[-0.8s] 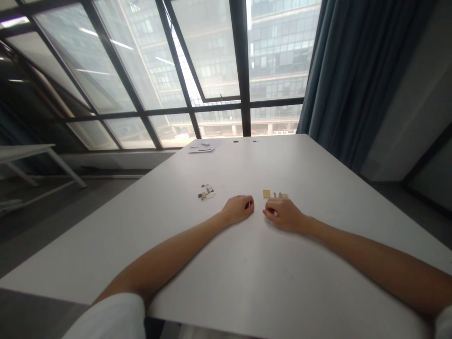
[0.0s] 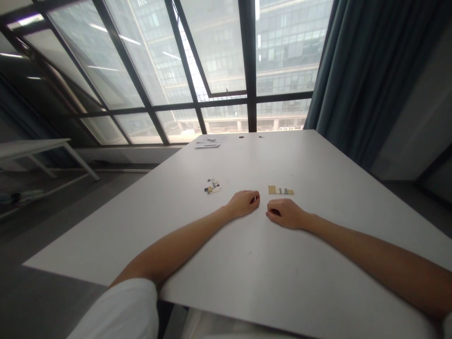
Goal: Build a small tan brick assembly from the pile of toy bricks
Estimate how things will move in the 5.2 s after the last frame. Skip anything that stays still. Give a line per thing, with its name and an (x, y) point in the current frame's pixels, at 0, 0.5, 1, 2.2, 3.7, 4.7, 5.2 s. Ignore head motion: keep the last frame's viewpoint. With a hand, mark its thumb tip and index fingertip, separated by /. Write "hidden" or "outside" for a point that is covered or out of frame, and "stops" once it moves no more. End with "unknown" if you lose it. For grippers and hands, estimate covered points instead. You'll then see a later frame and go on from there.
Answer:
left hand: (259, 200)/(258, 202) (258, 201)/(258, 202) (258, 200)/(258, 202) (258, 200)/(258, 202) (255, 195)/(255, 196) (211, 194)/(209, 187) (211, 194)/(209, 189)
right hand: (269, 213)/(275, 216) (291, 183)/(295, 190) (298, 188)/(300, 192) (277, 200)/(283, 206) (272, 213)/(280, 217) stops

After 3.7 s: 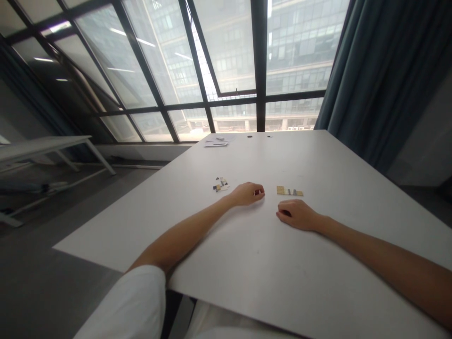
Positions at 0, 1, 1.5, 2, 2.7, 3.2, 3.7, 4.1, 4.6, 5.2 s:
small tan brick: (218, 187) (218, 187) (219, 187) (230, 180) (263, 204) (265, 205) (279, 201) (278, 200) stops
left hand: (263, 194)/(262, 195) (218, 191)/(217, 185) (219, 191)/(217, 186) (230, 185)/(228, 180) (261, 212)/(262, 200) (263, 210)/(263, 202) (275, 207)/(271, 197) (276, 205)/(273, 200) (276, 202)/(273, 198) (277, 200)/(273, 197)
right hand: (279, 213)/(287, 217) (280, 213)/(289, 217) (280, 213)/(289, 217) (279, 213)/(288, 217) (278, 213)/(285, 216) (278, 211)/(284, 215) (282, 205)/(286, 208) (281, 203)/(283, 206) stops

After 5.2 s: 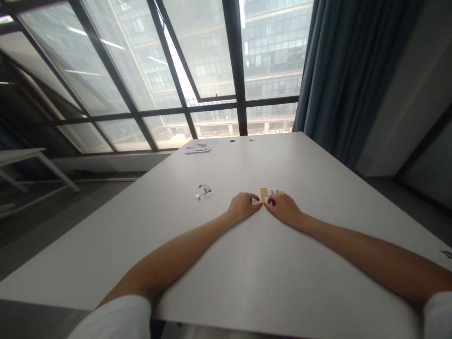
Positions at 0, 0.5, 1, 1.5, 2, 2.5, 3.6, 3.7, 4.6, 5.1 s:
narrow gray brick: (206, 191) (206, 191) (206, 191) (206, 191) (206, 191) (206, 191) (206, 191) (205, 190) (204, 183) (204, 180)
left hand: (262, 203)/(259, 201) (262, 203)/(259, 201) (252, 201)/(252, 202) (254, 203)/(253, 205) (254, 203)/(253, 205) (254, 203)/(253, 205) (245, 187)/(244, 190) (232, 180)/(230, 182) (207, 194)/(205, 191) (204, 182)/(201, 180)
right hand: (266, 202)/(269, 206) (266, 202)/(269, 206) (268, 208)/(272, 213) (266, 219)/(273, 224) (266, 219)/(273, 224) (265, 218)/(273, 223) (267, 218)/(275, 222) stops

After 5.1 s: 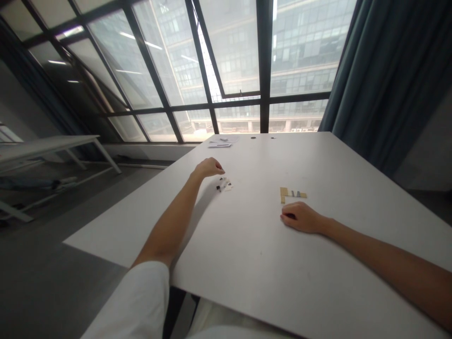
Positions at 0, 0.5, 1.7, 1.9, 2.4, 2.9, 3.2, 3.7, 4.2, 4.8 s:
narrow gray brick: (224, 172) (240, 173) (278, 201) (278, 201) (278, 202) (278, 204) (279, 202) (287, 199) stops
left hand: (224, 174)/(221, 172) (240, 176)/(238, 171) (276, 207)/(276, 195) (276, 207)/(276, 195) (275, 208)/(276, 197) (277, 209)/(275, 199) (277, 207)/(276, 197) (270, 198)/(273, 196) (270, 201)/(271, 202) (270, 203)/(274, 200)
right hand: (283, 217)/(293, 221) (284, 218)/(292, 222) (282, 205)/(279, 198) (283, 205)/(279, 198) (282, 207)/(279, 200) (282, 208)/(279, 201) (282, 207)/(281, 200) (291, 201)/(291, 198) (288, 204)/(288, 202) (287, 203)/(287, 202)

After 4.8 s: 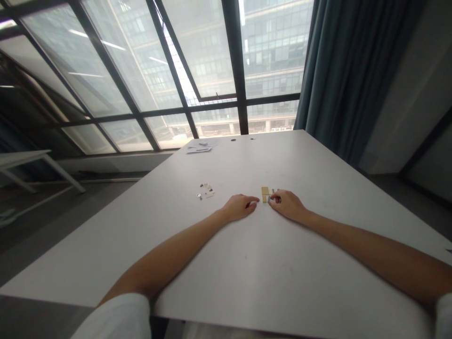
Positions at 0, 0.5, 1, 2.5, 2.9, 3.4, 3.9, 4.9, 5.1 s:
left hand: (255, 204)/(259, 201) (255, 206)/(261, 201) (255, 206)/(261, 201) (255, 206)/(261, 201) (255, 206)/(261, 201) (255, 206)/(261, 201) (250, 197)/(250, 201) (252, 200)/(249, 205) (252, 200)/(249, 205)
right hand: (271, 202)/(271, 201) (270, 201)/(270, 201) (270, 201)/(268, 201) (273, 200)/(269, 201) (274, 201)/(269, 203) (275, 200)/(270, 202) (269, 204)/(273, 210) (267, 221)/(275, 225) (267, 221)/(275, 224)

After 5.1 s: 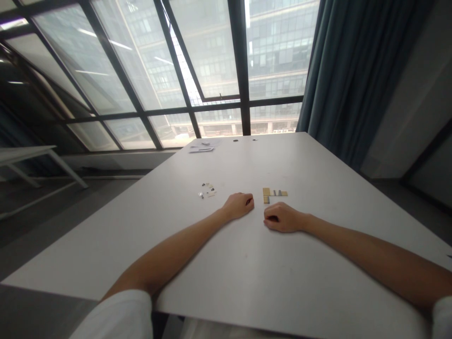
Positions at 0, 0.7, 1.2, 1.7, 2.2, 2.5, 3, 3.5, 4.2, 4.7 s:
small white brick: hidden hidden hidden hidden hidden (206, 184) (206, 184) (226, 176) (261, 199) (263, 201)
left hand: (252, 201)/(250, 205) (253, 201)/(250, 205) (252, 202)/(249, 207) (224, 176)/(225, 181) (207, 182)/(206, 181) (207, 184)/(207, 181) (207, 184)/(207, 183) (225, 177)/(224, 176) (258, 200)/(259, 198) (264, 204)/(261, 202)
right hand: (267, 222)/(275, 226) (267, 222)/(276, 225) (268, 222)/(276, 225) (268, 222)/(277, 225) (268, 222)/(277, 224) (268, 222)/(277, 225) (268, 222)/(276, 225) (267, 220)/(274, 224) (268, 201)/(265, 199) (266, 204)/(264, 202)

